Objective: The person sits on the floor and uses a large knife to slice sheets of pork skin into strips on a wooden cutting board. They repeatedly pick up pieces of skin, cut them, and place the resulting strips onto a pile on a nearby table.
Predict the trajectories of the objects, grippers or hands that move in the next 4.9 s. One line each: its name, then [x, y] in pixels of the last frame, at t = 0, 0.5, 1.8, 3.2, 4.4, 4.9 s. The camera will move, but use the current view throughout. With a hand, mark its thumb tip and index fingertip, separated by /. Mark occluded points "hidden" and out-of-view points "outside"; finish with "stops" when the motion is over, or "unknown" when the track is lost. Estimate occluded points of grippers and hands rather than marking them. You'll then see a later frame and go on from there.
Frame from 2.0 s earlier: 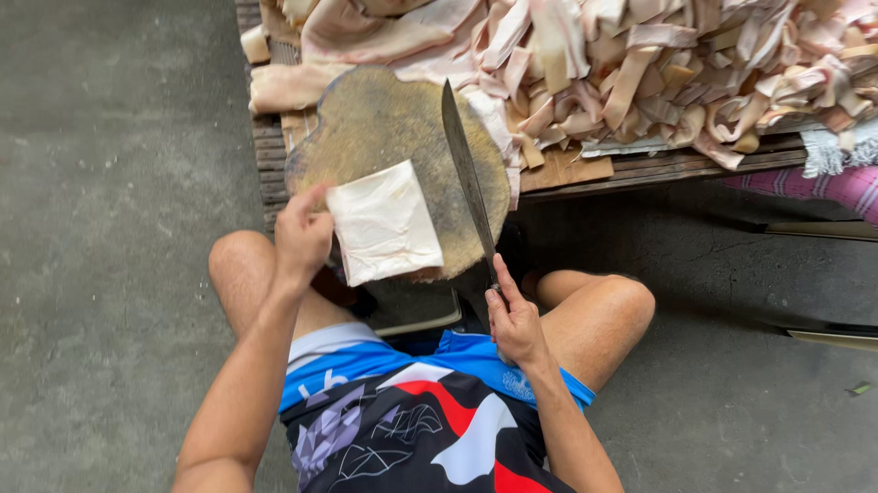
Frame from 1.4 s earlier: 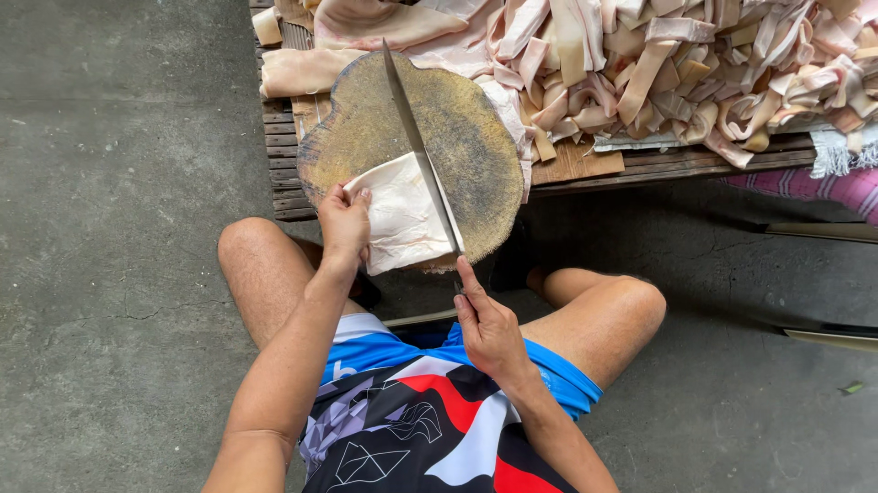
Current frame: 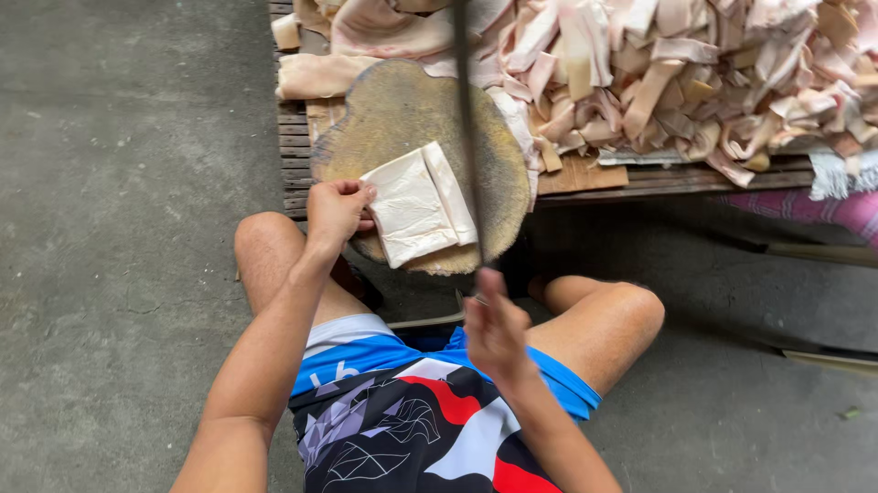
large knife: [469, 151] [498, 130] [505, 210] [543, 223] [518, 224] [561, 221]
square piece of pork skin: [412, 208] [405, 208] [480, 208] hidden hidden hidden
wide pork skin sheet: [398, 27] [398, 27] [398, 27] [421, 38] outside [439, 202]
left hand: [372, 188]/[370, 190] [359, 190]/[359, 191] [459, 250]/[479, 181] [455, 43]/[441, 24] outside [335, 239]/[351, 231]
right hand: [467, 303]/[490, 276] [516, 296]/[536, 247] [526, 320]/[536, 281] [544, 310]/[555, 281] [529, 302]/[536, 272] [552, 326]/[573, 287]

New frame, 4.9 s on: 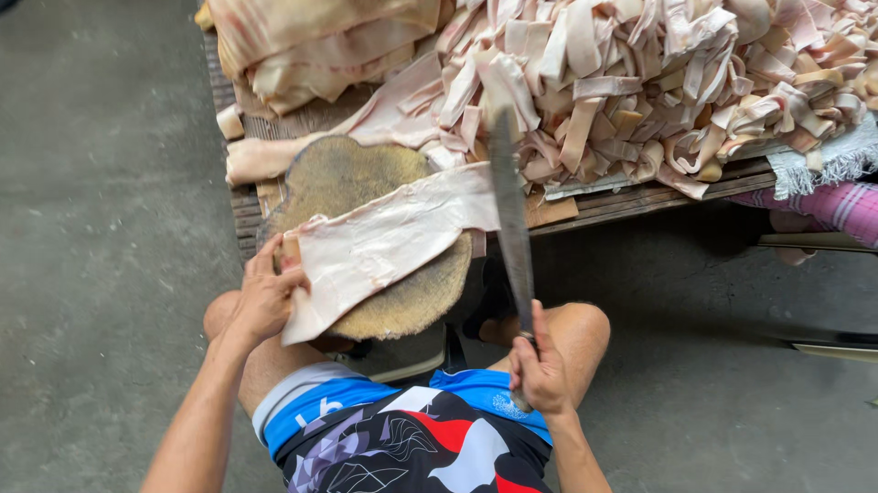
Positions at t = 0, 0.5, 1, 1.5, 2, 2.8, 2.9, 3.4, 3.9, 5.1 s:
large knife: [514, 240] [405, 230] [400, 227] [418, 245] [390, 237] [377, 244] [391, 238] [435, 189] [429, 227] [415, 233]
wide pork skin sheet: [391, 240] [372, 245] [363, 249] [323, 274] [332, 268] [321, 283] [317, 281] [352, 275] [358, 297] [334, 266]
left hand: [294, 292]/[308, 282] [303, 267]/[295, 256] [286, 268]/[292, 260] [279, 270]/[285, 256] [294, 271]/[298, 257] [297, 268]/[301, 251] [292, 268]/[297, 251] [323, 260]/[326, 246] [343, 265]/[346, 266] [307, 208]/[309, 210]
right hand: [520, 345]/[536, 303] [443, 327]/[446, 285] [445, 321]/[444, 286] [462, 357]/[463, 313] [433, 339]/[430, 303] [425, 346]/[422, 311] [439, 341]/[437, 306] [445, 366]/[456, 335] [453, 324]/[459, 286] [455, 355]/[459, 308]

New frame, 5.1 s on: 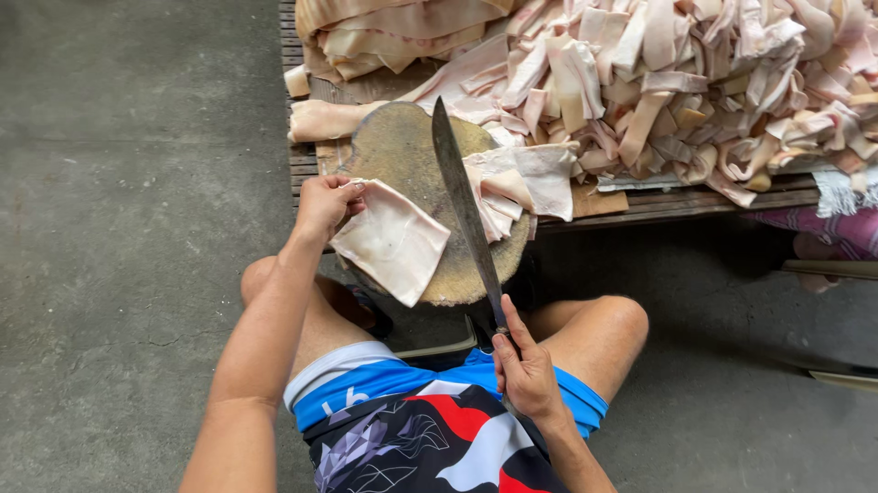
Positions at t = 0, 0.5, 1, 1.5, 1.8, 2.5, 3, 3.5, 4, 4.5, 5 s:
large knife: [469, 219] [445, 221] [421, 218] [423, 213] [471, 186] [456, 187] [425, 213] [382, 224] [368, 230] [348, 221] [505, 222]
wide pork skin sheet: [391, 240] [409, 218] [390, 227] [387, 226] [402, 224] [394, 228] [382, 223] [378, 228] [372, 227] [429, 230] [429, 230]
small pork skin scrap: hidden hidden hidden hidden hidden hidden hidden hidden [353, 221] [363, 251] [339, 171]
left hand: [360, 186]/[361, 189] [366, 209]/[371, 211] [337, 200]/[341, 199] [336, 209]/[339, 206] [358, 215]/[361, 213] [354, 215]/[355, 211] [351, 216]/[353, 212] [354, 222]/[356, 222] [342, 221]/[342, 226] [352, 246]/[354, 248] [343, 165]/[336, 168]
right hand: [496, 342]/[504, 297] [481, 339]/[485, 296] [459, 316]/[459, 276] [460, 314]/[461, 276] [500, 319]/[510, 274] [493, 331]/[503, 285] [468, 321]/[468, 283] [432, 326]/[431, 288] [437, 337]/[429, 296] [416, 317]/[408, 278] [521, 340]/[529, 299]

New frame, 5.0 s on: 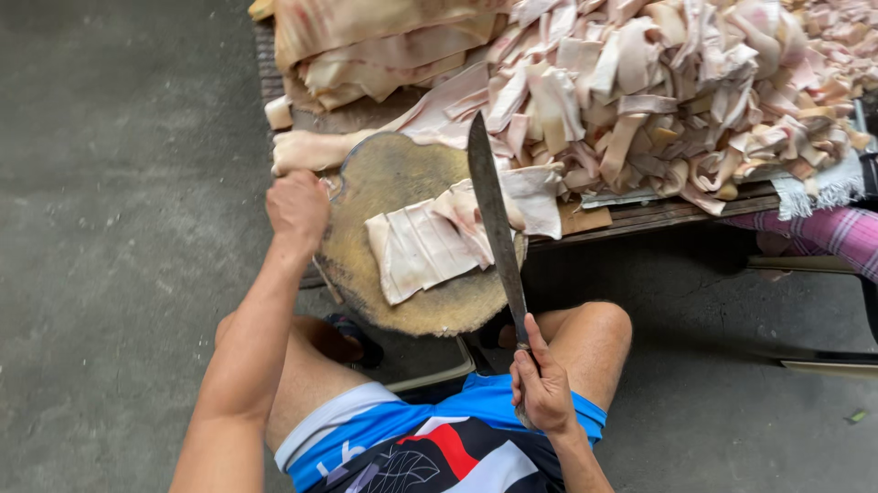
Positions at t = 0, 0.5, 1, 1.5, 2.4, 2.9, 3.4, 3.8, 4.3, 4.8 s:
large knife: [499, 240] [547, 246] [547, 256] [571, 264] [585, 256] [594, 267] [613, 264] [610, 260] [508, 243] [505, 185]
wide pork skin sheet: [423, 246] [423, 246] [423, 246] [423, 246] [452, 257] [468, 247] hidden hidden hidden hidden
short pork skin offcut: [530, 199] [530, 199] [530, 199] [530, 199] [530, 199] [530, 199] [530, 199] [547, 189] [435, 256] [419, 257]
left hand: [332, 183]/[325, 186] [459, 218]/[449, 200] [435, 179]/[427, 180] [387, 192]/[408, 188] [387, 279]/[491, 264] [455, 235]/[462, 225] [589, 161]/[585, 111] [510, 185]/[505, 183] [386, 307]/[390, 292] [373, 291]/[327, 261]
right hand: [520, 357]/[526, 316] [544, 357]/[560, 321] [545, 356]/[560, 322] [558, 348]/[575, 319] [569, 351]/[586, 320] [573, 354]/[588, 326] [583, 347]/[601, 323] [584, 352]/[602, 324] [523, 362]/[532, 321] [539, 343]/[547, 299]

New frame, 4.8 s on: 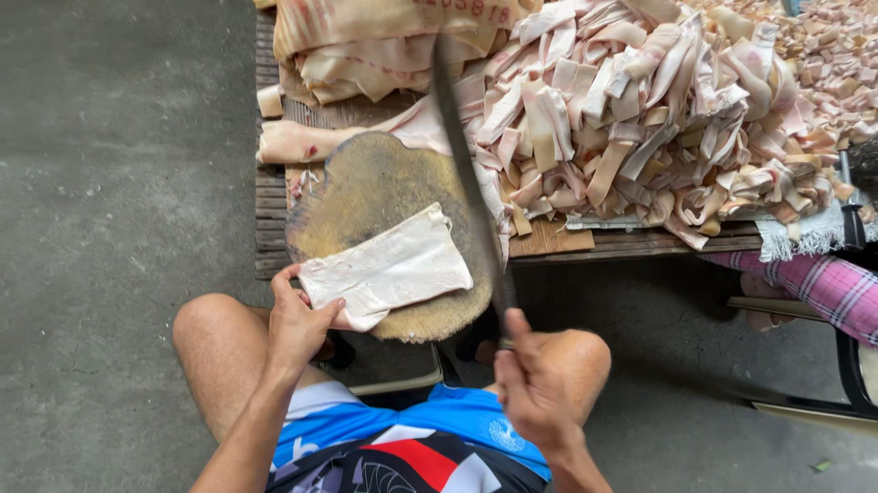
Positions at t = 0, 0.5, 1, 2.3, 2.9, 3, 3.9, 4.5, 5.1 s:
large knife: [475, 199] [452, 223] [419, 244] [395, 243] [455, 240] [452, 246] [415, 211] [405, 214] [459, 227]
short pork skin offcut: [390, 268] [380, 269] [375, 272] [354, 269] [374, 262] [367, 277] [362, 267] [354, 261] [388, 249]
left hand: [339, 301]/[293, 268] [336, 299]/[309, 270] [341, 311]/[317, 278] [342, 291]/[314, 249] [352, 265]/[367, 247] [350, 263]/[366, 246] [331, 262]/[331, 258] [326, 259]/[318, 240] [364, 251]/[352, 220]
right hand: [503, 364]/[512, 318] [478, 330]/[481, 293] [447, 349]/[449, 314] [438, 350]/[439, 313] [473, 338]/[479, 300] [469, 345]/[476, 306] [447, 369]/[455, 327] [431, 375]/[440, 336] [477, 353]/[487, 312]

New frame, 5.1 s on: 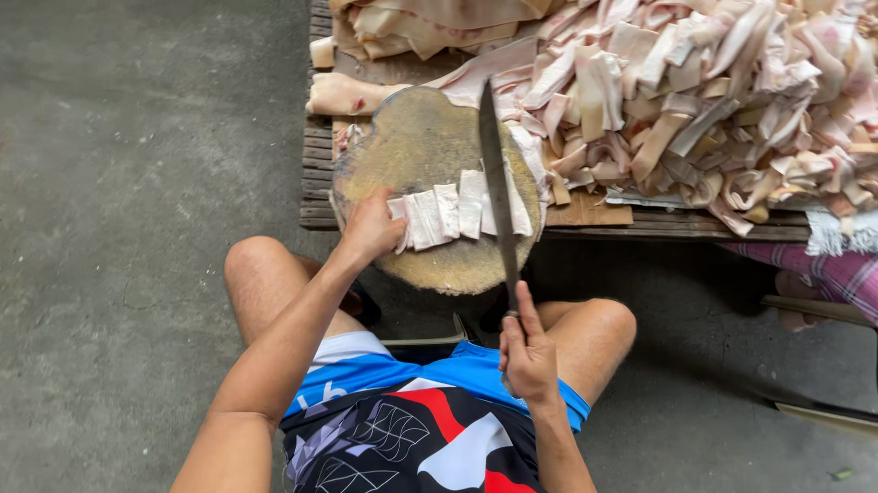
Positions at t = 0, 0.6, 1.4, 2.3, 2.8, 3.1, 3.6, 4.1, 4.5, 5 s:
large knife: [499, 199] [601, 250] [621, 250] [550, 227] [596, 244] [614, 255] [608, 228] [526, 224] [521, 184] [691, 145]
short pork skin offcut: [425, 218] [491, 234] hidden hidden hidden hidden hidden hidden hidden hidden
long narrow pork skin sheet: [453, 79] [453, 79] [453, 79] [472, 88] outside [613, 140] [523, 178] [525, 213] [471, 187] [462, 197]
left hand: [402, 218]/[393, 187] [426, 232]/[529, 247] [680, 64]/[658, 37] [431, 94]/[434, 91] outside [529, 151]/[515, 153] [413, 210]/[406, 213] [457, 225]/[431, 226] [354, 206]/[357, 201] [339, 208]/[350, 207]
right hand: [507, 323]/[520, 284] [572, 341]/[593, 312] [587, 324]/[606, 302] [529, 320]/[559, 288] [559, 332]/[591, 303] [572, 333]/[603, 306] [571, 321]/[606, 287] [528, 313]/[540, 280] [530, 304]/[543, 264] [602, 314]/[640, 273]

